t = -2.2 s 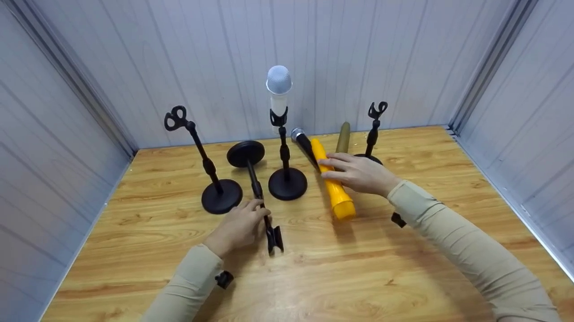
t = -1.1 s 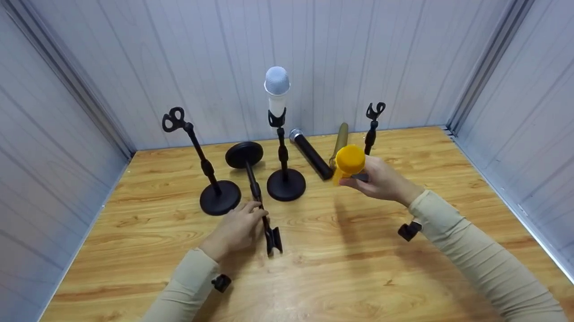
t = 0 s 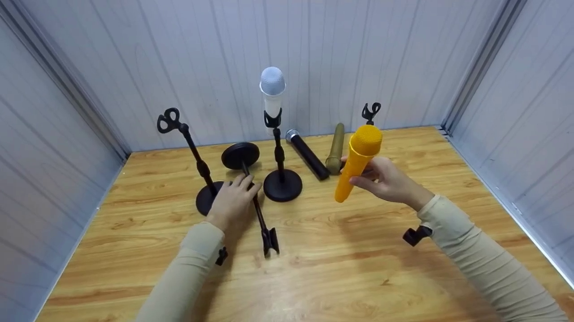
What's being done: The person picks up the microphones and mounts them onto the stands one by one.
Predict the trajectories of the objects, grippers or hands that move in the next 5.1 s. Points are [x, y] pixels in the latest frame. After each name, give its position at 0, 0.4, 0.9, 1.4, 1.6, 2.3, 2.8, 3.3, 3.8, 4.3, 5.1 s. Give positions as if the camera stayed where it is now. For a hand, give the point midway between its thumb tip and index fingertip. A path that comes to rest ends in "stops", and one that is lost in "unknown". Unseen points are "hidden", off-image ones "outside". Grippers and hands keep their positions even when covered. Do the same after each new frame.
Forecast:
yellow microphone: [357, 162] [358, 162] [359, 162] [359, 162] [359, 162] [363, 159] [366, 159] [370, 160] [370, 159] [374, 152] [390, 137]
black microphone stand: [252, 190] [252, 190] [251, 189] [246, 177] [244, 177] [252, 177] [291, 193] [311, 198] [313, 193] [315, 191] [316, 188]
left hand: [252, 190] [250, 187] [249, 186] [247, 173] [248, 172] [262, 180] [300, 199] [319, 202] [318, 198] [321, 197] [321, 195]
right hand: [344, 169] [344, 170] [346, 171] [345, 170] [345, 170] [349, 167] [351, 167] [354, 167] [354, 167] [356, 158] [372, 140]

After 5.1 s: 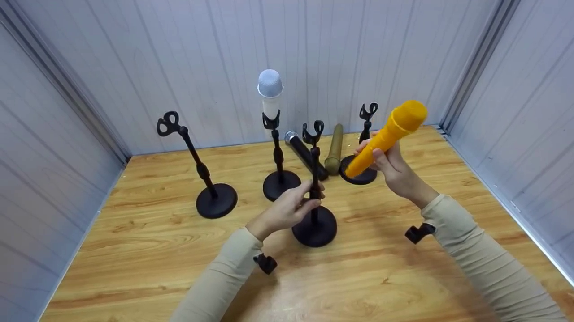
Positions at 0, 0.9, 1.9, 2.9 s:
yellow microphone: [387, 137] [361, 99] [317, 104] [315, 101]
right hand: [369, 140] [340, 106] [296, 124] [297, 121]

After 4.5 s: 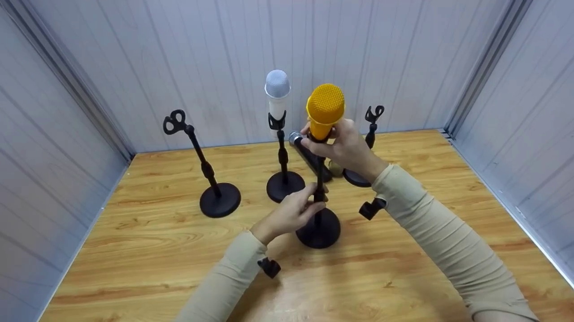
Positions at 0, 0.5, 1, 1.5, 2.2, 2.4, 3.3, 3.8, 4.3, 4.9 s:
left hand: [324, 196] [323, 197] [324, 196] [324, 196] [324, 196] [324, 196] [324, 196] [325, 196] [324, 196] [324, 178]
right hand: [302, 131] [303, 128] [310, 128] [330, 138] [328, 184] [325, 195] [320, 218] [325, 224] stops

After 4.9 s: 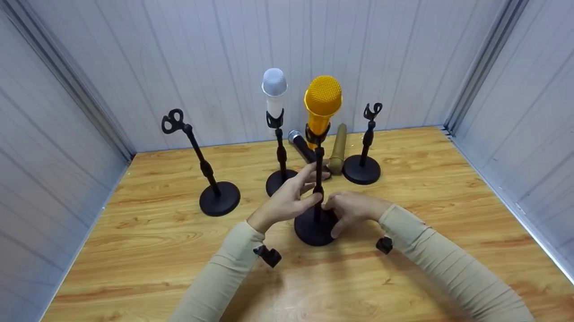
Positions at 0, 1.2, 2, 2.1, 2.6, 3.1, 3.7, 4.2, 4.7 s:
yellow microphone: [320, 110] [324, 112] [323, 112] [322, 112] [322, 125] [320, 127] [325, 131] stops
left hand: [322, 176] [321, 177] [324, 176] [323, 177] [322, 183] [324, 185] stops

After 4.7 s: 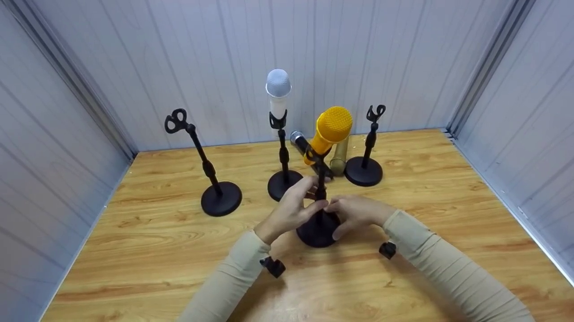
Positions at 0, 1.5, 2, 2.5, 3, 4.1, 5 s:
yellow microphone: [327, 134] [326, 135] [326, 134] [326, 134] [326, 134] [327, 132] [328, 108]
black microphone stand: [320, 194] [320, 194] [321, 194] [320, 194] [320, 194] [320, 194] [323, 170]
left hand: [326, 190] [324, 191] [324, 192] [324, 193] [318, 201] [318, 226] [317, 204]
right hand: [327, 224] [326, 224] [326, 223] [326, 224] [326, 223] [326, 223] [327, 198]

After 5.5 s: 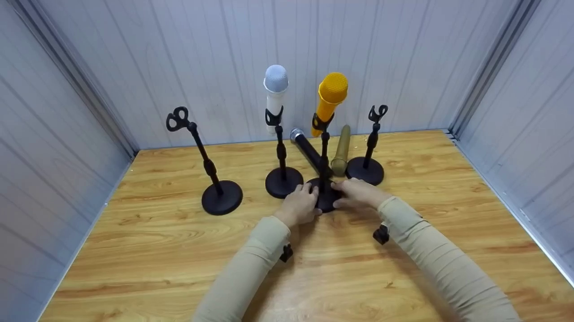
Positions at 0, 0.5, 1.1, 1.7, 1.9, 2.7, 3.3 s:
right hand: [328, 194] [329, 192] [328, 156] [309, 152] stops

